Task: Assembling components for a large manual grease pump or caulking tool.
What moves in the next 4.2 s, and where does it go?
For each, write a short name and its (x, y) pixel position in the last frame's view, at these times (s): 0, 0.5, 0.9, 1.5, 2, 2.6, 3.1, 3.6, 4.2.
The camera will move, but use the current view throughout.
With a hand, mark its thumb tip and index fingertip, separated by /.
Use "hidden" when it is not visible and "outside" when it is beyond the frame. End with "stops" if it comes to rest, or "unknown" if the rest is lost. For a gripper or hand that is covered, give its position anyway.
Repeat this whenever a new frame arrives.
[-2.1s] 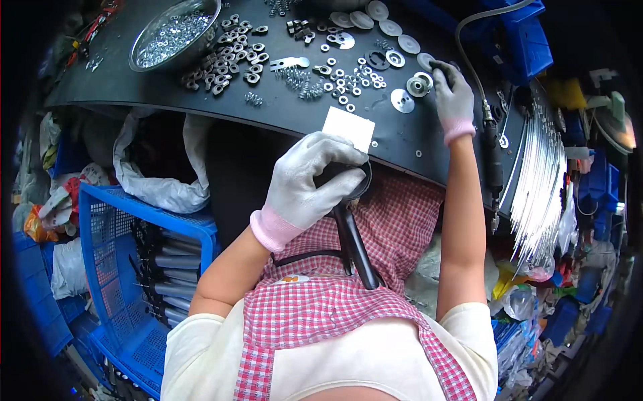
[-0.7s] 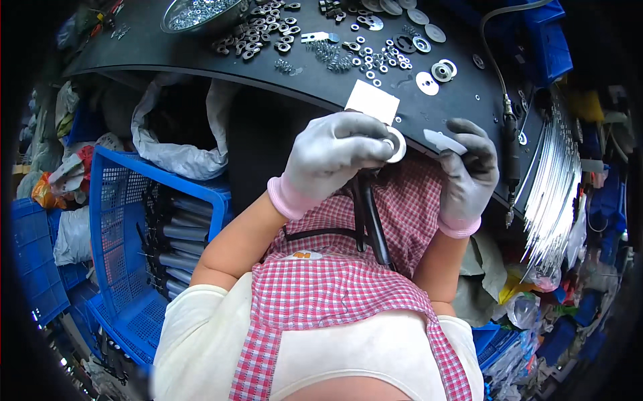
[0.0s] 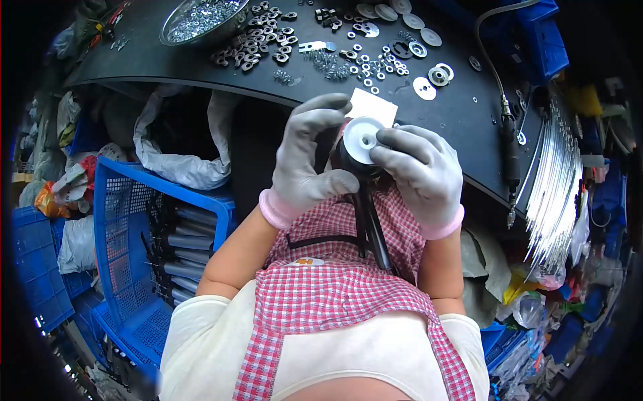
black caulking gun handle with plunger rod: (362, 180) (357, 178) (358, 186) (360, 186) (361, 192) stops
white plastic piston disc: (365, 139) (374, 148) (376, 154) (376, 151) (379, 146) stops
left hand: (358, 189)/(342, 115) (389, 176)/(373, 118) (385, 181)/(376, 129) (392, 180)/(375, 128) (398, 174)/(369, 118) stops
right hand: (385, 163)/(381, 154) (435, 89)/(436, 75) (401, 80)/(414, 73) (401, 84)/(400, 75) (394, 150)/(392, 132) (383, 157)/(388, 142) (398, 151)/(383, 131) (394, 154)/(388, 145) (395, 152)/(386, 138)

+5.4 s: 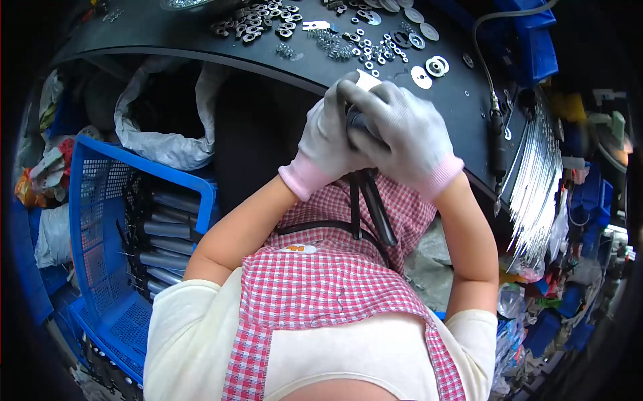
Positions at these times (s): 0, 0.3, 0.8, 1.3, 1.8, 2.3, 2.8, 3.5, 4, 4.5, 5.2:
black caulking gun handle with plunger rod: (360, 170) (540, 288) (558, 274) (492, 194) (397, 86) (384, 109) (377, 183) (459, 179) (473, 208) (347, 159) (282, 134)
white plastic piston disc: (362, 122) hidden hidden hidden (555, 87) (567, 105) (568, 198) hidden hidden hidden hidden
aluminum barrel tube: hidden hidden hidden hidden hidden hidden (540, 318) (580, 266) (547, 258) (485, 150) (432, 124)
left hand: (383, 147)/(352, 74) (368, 212)/(385, 185) (384, 228)/(364, 233) (455, 202)/(428, 197) (349, 117)/(363, 106) (344, 133)/(337, 152) (351, 187)/(352, 194) (433, 178)/(441, 180) (465, 210)/(531, 190) (356, 164)/(388, 116) (295, 146)/(311, 98)
right hand: (362, 139)/(354, 86) (589, 288)/(608, 254) (515, 257)/(545, 269) (451, 240)/(481, 230) (363, 292)/(374, 292) (361, 280)/(365, 279) (527, 370)/(545, 349) (558, 282)/(568, 201) (504, 222)/(499, 189) (444, 245)/(446, 243) (468, 266)/(470, 263)

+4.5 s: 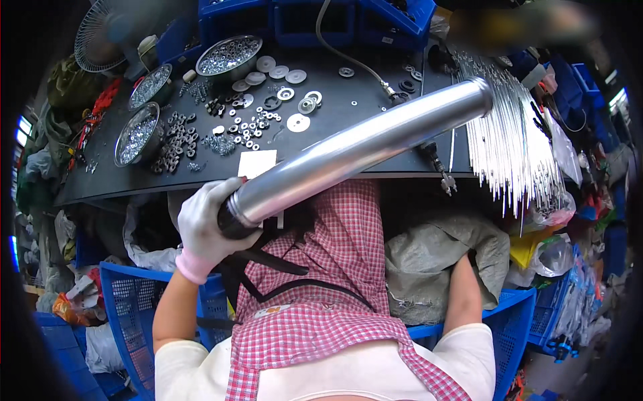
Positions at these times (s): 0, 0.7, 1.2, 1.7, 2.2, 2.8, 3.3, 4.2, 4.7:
black caulking gun handle with plunger rod: (234, 227) (205, 226) (172, 241) (145, 236) (175, 230) (181, 228) (177, 228) (180, 374) (193, 361)
aluminum barrel tube: (367, 145) (319, 156) (315, 197) (311, 242) (338, 243) (291, 231) (273, 215) (224, 375) (235, 365)
black ribbed end cap: hidden (472, 261) (464, 162) (467, 235) (480, 241) (472, 233) (440, 208) (265, 376) (270, 367)
left hand: (255, 226)/(239, 183) (222, 230)/(208, 195) (192, 247)/(180, 210) (159, 264)/(162, 214) (183, 259)/(198, 214) (190, 253)/(207, 195) (185, 239)/(189, 197) (184, 371)/(185, 380) (209, 360)/(197, 370)
right hand: (457, 245)/(460, 242) (474, 256)/(479, 251) (502, 149)/(434, 131) (447, 265)/(458, 212) (497, 295)/(467, 193) (473, 203)/(470, 166) (439, 202)/(424, 183) (214, 345)/(191, 344) (202, 269)/(188, 267)

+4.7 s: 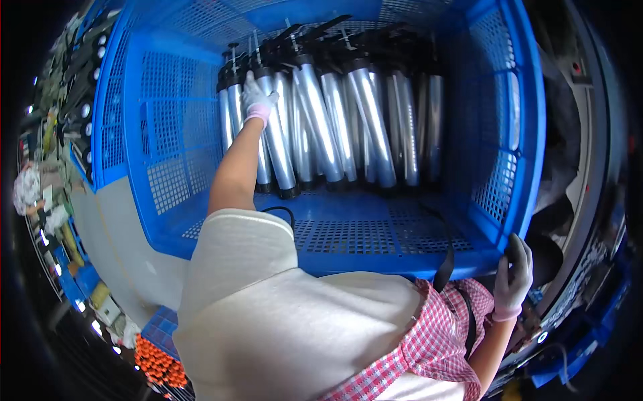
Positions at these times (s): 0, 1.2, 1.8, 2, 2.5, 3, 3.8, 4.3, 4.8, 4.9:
black caulking gun handle frame: hidden hidden (564, 279) (586, 258) (594, 252) (592, 246) (588, 239) stops
left hand: (272, 93)/(247, 73) (517, 114)/(505, 117) (571, 291)/(575, 268) (588, 255)/(591, 251) (573, 264)/(581, 263) (568, 264)/(576, 265) (567, 257)/(575, 255) (564, 263)/(570, 261) (565, 258)/(569, 253) (567, 256)/(573, 253)
right hand: (507, 258)/(514, 234) (489, 324)/(497, 313) (530, 308)/(525, 304) (556, 291)/(555, 286) (565, 262)/(567, 263) (568, 266)/(567, 263) (565, 266)/(567, 267) (565, 266)/(569, 265) (566, 270)/(568, 272) (568, 273)/(570, 274)

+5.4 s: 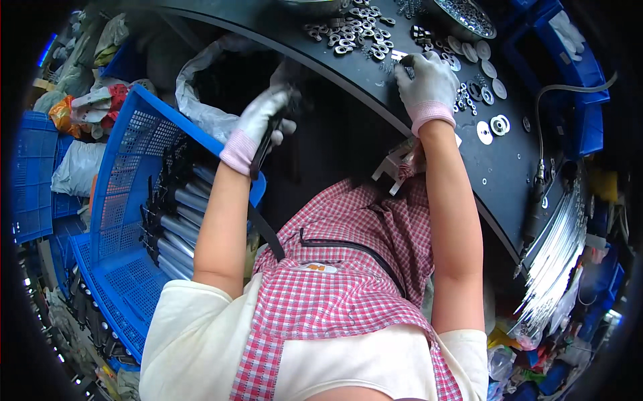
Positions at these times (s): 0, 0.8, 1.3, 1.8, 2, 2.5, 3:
black caulking gun handle frame: (281, 105) (437, 93) (478, 121) (381, 107) (374, 104) (385, 87) (381, 95)
small coil spring: (400, 68) (448, 128) (478, 160) (372, 137) (363, 137) (372, 117) (369, 125)
black pneumatic screwdriver with hose: (532, 214) (532, 214) (532, 214) (532, 214) (527, 204) (512, 203) (512, 203)
left hand: (281, 95)/(289, 90) (428, 136)/(439, 110) (452, 159)/(469, 139) (369, 136)/(379, 123) (362, 135)/(370, 123) (374, 107)/(379, 105) (368, 121)/(376, 115)
right hand: (399, 69)/(411, 64) (449, 135)/(447, 130) (478, 167)/(469, 159) (544, 212)/(542, 219) (522, 205)/(529, 212) (533, 193)/(547, 187) (536, 208)/(540, 202)

